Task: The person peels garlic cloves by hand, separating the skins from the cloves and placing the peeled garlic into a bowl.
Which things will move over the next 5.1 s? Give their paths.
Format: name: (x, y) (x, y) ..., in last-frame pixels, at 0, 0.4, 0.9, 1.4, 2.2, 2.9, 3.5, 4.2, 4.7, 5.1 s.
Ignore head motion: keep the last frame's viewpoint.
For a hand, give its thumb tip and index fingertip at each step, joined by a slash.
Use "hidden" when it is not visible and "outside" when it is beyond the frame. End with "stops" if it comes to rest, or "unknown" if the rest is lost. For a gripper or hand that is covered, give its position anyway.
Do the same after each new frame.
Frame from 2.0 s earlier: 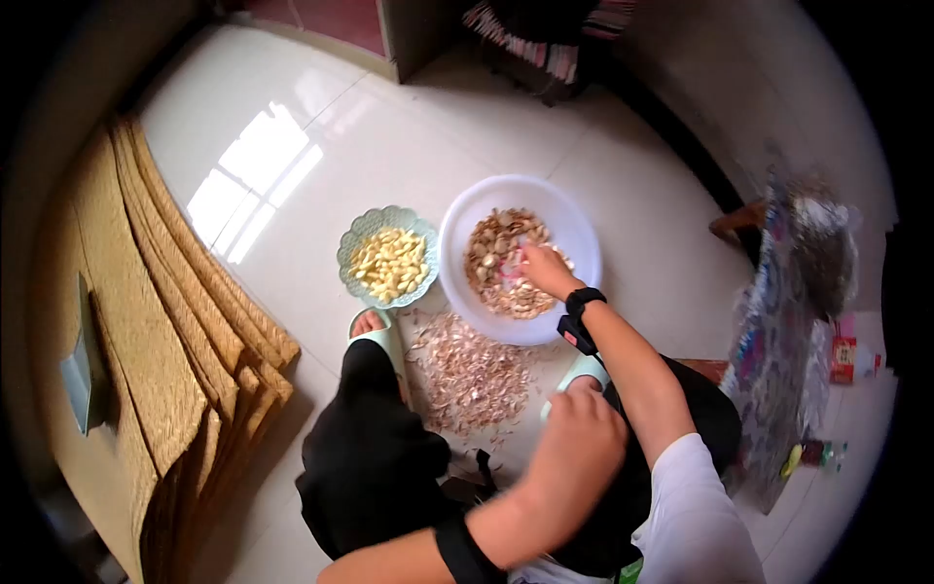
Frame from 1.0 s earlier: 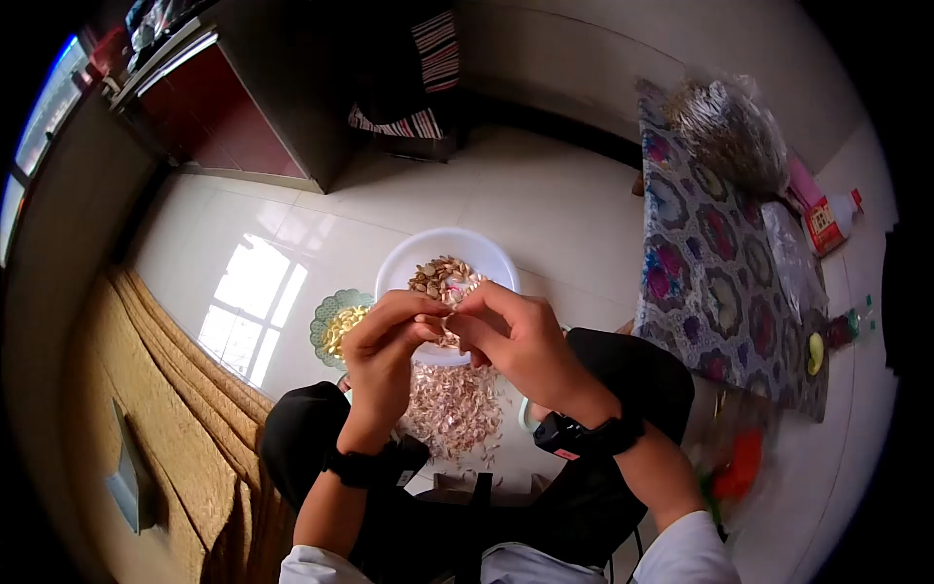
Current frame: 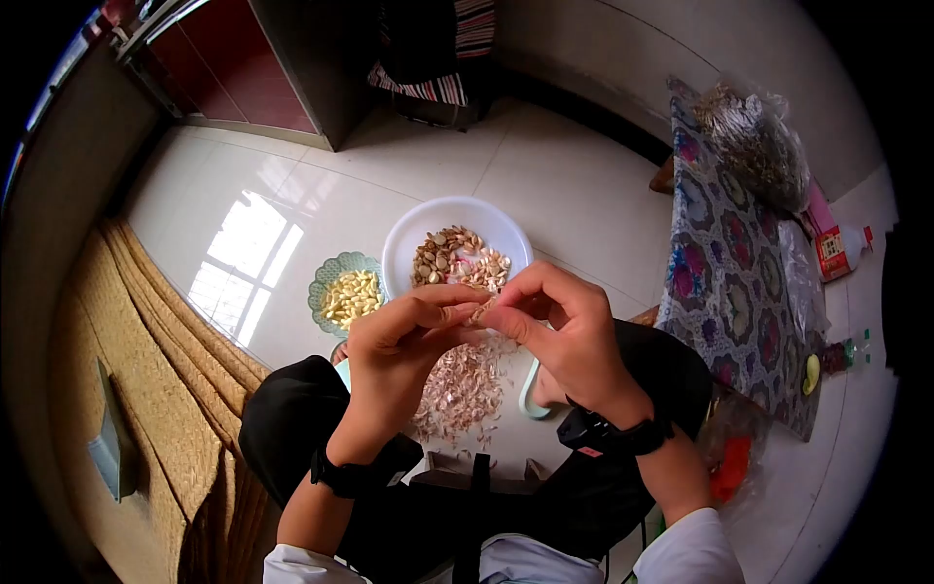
garlic clove: (479, 311) (490, 300) (511, 293) (504, 305) (480, 324) (430, 271) (481, 303) (492, 306) (495, 315) (501, 318)
left hand: (468, 330)/(465, 315) (474, 311)/(475, 295) (489, 298)/(498, 280) (483, 333)/(499, 300) (463, 349)/(468, 330) (420, 272)/(430, 242) (472, 314)/(476, 283) (471, 315)/(474, 289) (467, 328)/(479, 305) (474, 320)/(483, 300)
right hand: (490, 319)/(493, 305) (506, 309)/(494, 298) (527, 294)/(512, 294) (517, 307)/(509, 318) (484, 332)/(494, 338) (503, 322)/(510, 325) (515, 313)/(511, 301) (512, 305)/(502, 310) (510, 318)/(506, 326) (509, 326)/(514, 320)

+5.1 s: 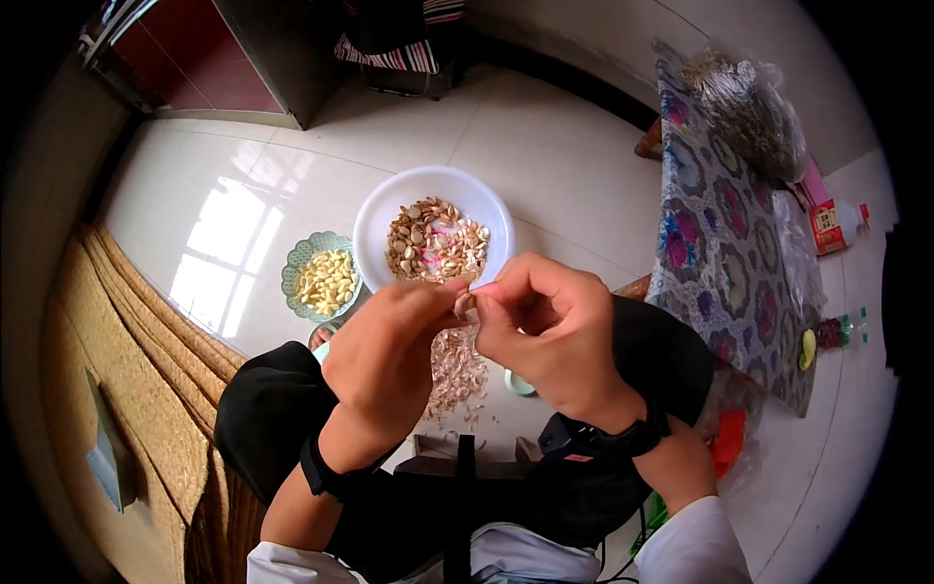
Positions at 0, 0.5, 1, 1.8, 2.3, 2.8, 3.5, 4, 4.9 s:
garlic clove: (464, 305) (398, 251) (453, 290) (451, 310) (466, 292) (437, 293) (442, 312) (444, 318) (455, 315)
left hand: (433, 308)/(438, 285) (389, 255)/(400, 230) (430, 306)/(445, 277) (438, 308)/(449, 286) (446, 308)/(454, 266) (433, 302)/(437, 265) (418, 314)/(432, 285) (420, 330)/(434, 297) (423, 326)/(442, 289)
right hand: (474, 313)/(480, 306) (456, 363)/(464, 352) (481, 297)/(474, 287) (480, 317)/(484, 317) (479, 298)/(494, 301) (463, 321)/(480, 312) (458, 319)/(459, 309) (458, 329)/(453, 332) (464, 322)/(465, 315)

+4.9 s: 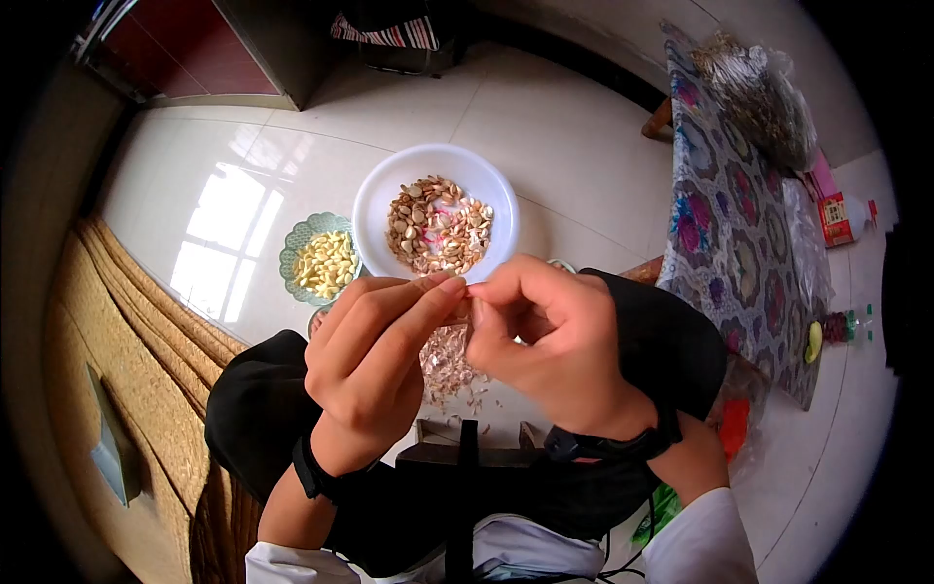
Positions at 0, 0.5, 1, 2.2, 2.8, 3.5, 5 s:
garlic clove: (460, 304) (440, 269) (385, 289) (446, 326) (480, 299) (461, 313) (440, 295)
left hand: (424, 315)/(445, 275) (429, 270)/(448, 240) (368, 290)/(391, 245) (416, 323)/(428, 310) (444, 295)/(455, 282) (422, 305)/(441, 278) (433, 302)/(441, 265)
right hand: (469, 311)/(470, 303) (484, 311)/(487, 299) (445, 401)/(442, 384) (469, 317)/(461, 316) (499, 307)/(509, 300) (490, 311)/(482, 301) (477, 318)/(483, 309)

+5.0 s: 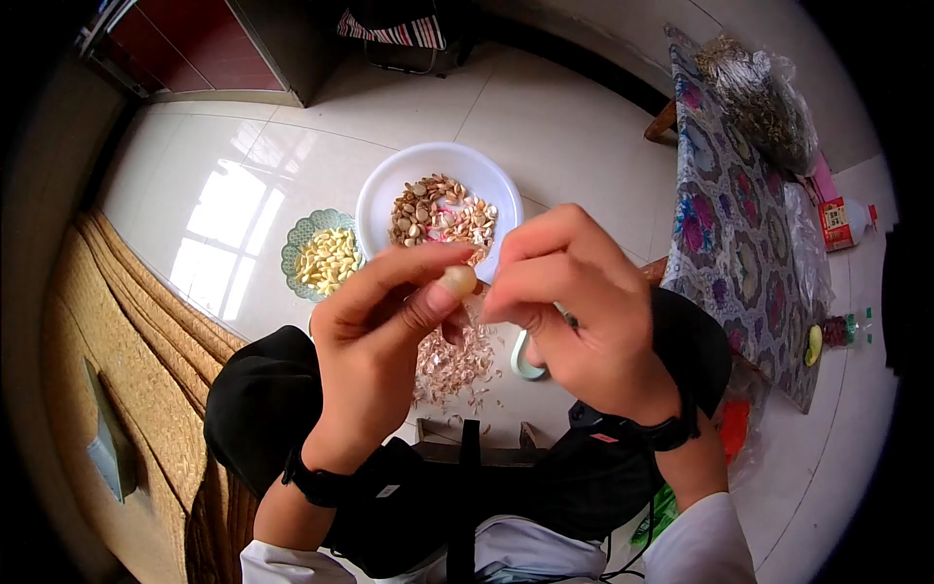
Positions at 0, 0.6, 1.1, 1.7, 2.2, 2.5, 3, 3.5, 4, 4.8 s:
garlic clove: (458, 282) (406, 243) (454, 301) (444, 324) (380, 314) (335, 284) (297, 257) hidden hidden hidden
left hand: (452, 288)/(459, 252) (387, 248)/(395, 223) (442, 299)/(442, 278) (420, 312)/(444, 304) (367, 321)/(367, 286) (321, 305)/(323, 302) (299, 256)/(305, 271) (437, 419)/(434, 415) (359, 285)/(358, 287) (323, 298)/(328, 303)
right hand: (495, 306)/(504, 294) (488, 307)/(499, 289) (482, 313)/(490, 295) (480, 329)/(478, 320) (469, 352)/(467, 333) (463, 369)/(448, 360) (431, 327)/(442, 324) (433, 240)/(432, 239) (429, 204)/(426, 196) (416, 205)/(414, 201)

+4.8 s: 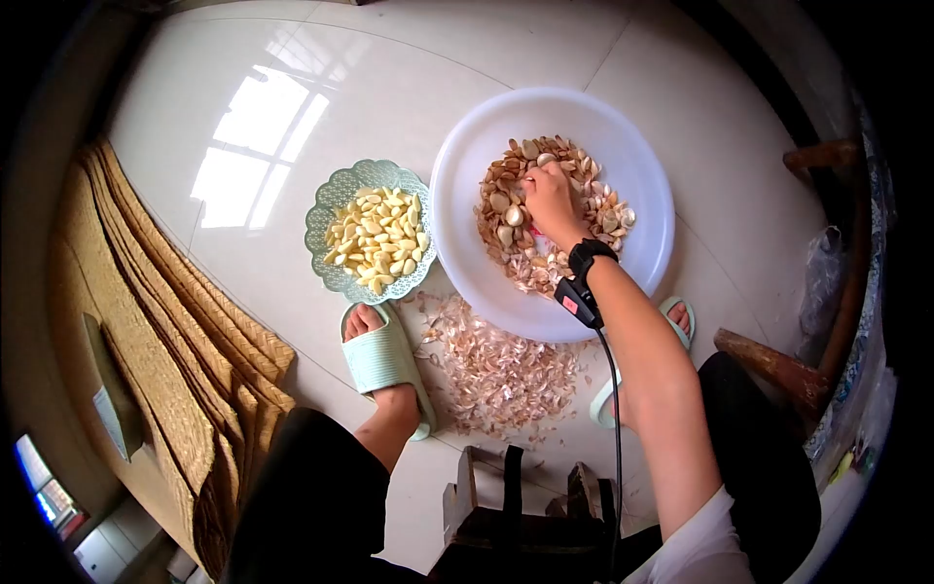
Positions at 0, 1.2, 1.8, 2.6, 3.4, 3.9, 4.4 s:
left hand: (367, 314)/(374, 312) outside unknown
right hand: (527, 181)/(524, 173) (602, 200)/(585, 185) unknown

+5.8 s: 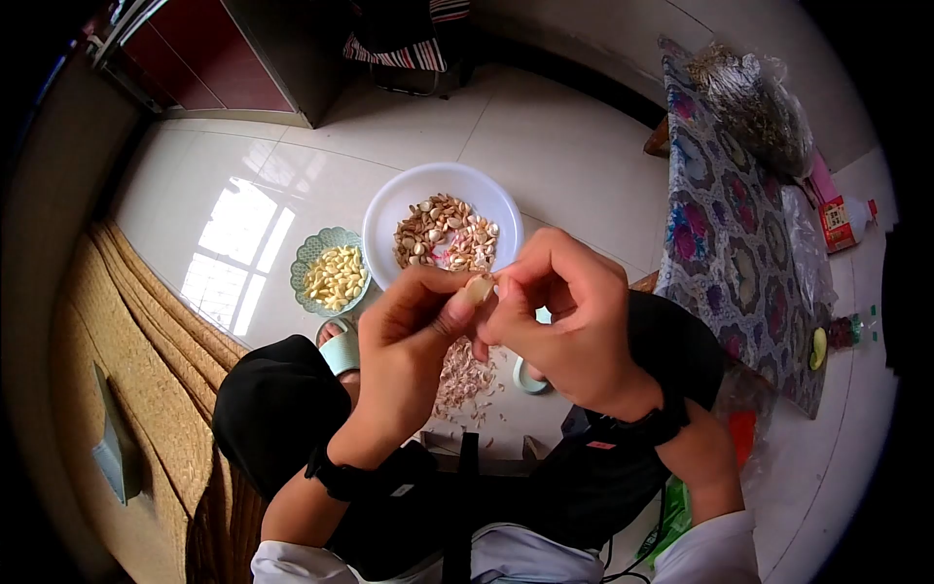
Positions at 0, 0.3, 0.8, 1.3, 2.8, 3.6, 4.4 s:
garlic clove: (477, 291) (446, 254) (478, 275) (442, 258) (461, 292) (465, 290) (376, 233)
left hand: (470, 294)/(480, 279) (433, 262)/(454, 240) (470, 297)/(469, 264) (431, 263)/(457, 240) (437, 286)/(450, 280) (443, 287)/(460, 280) (354, 234)/(393, 213)
right hand: (489, 302)/(509, 293) (494, 278)/(504, 270) (490, 281)/(503, 274) (480, 305)/(495, 300) (493, 277)/(478, 286) (504, 285)/(498, 286) (478, 328)/(487, 318)

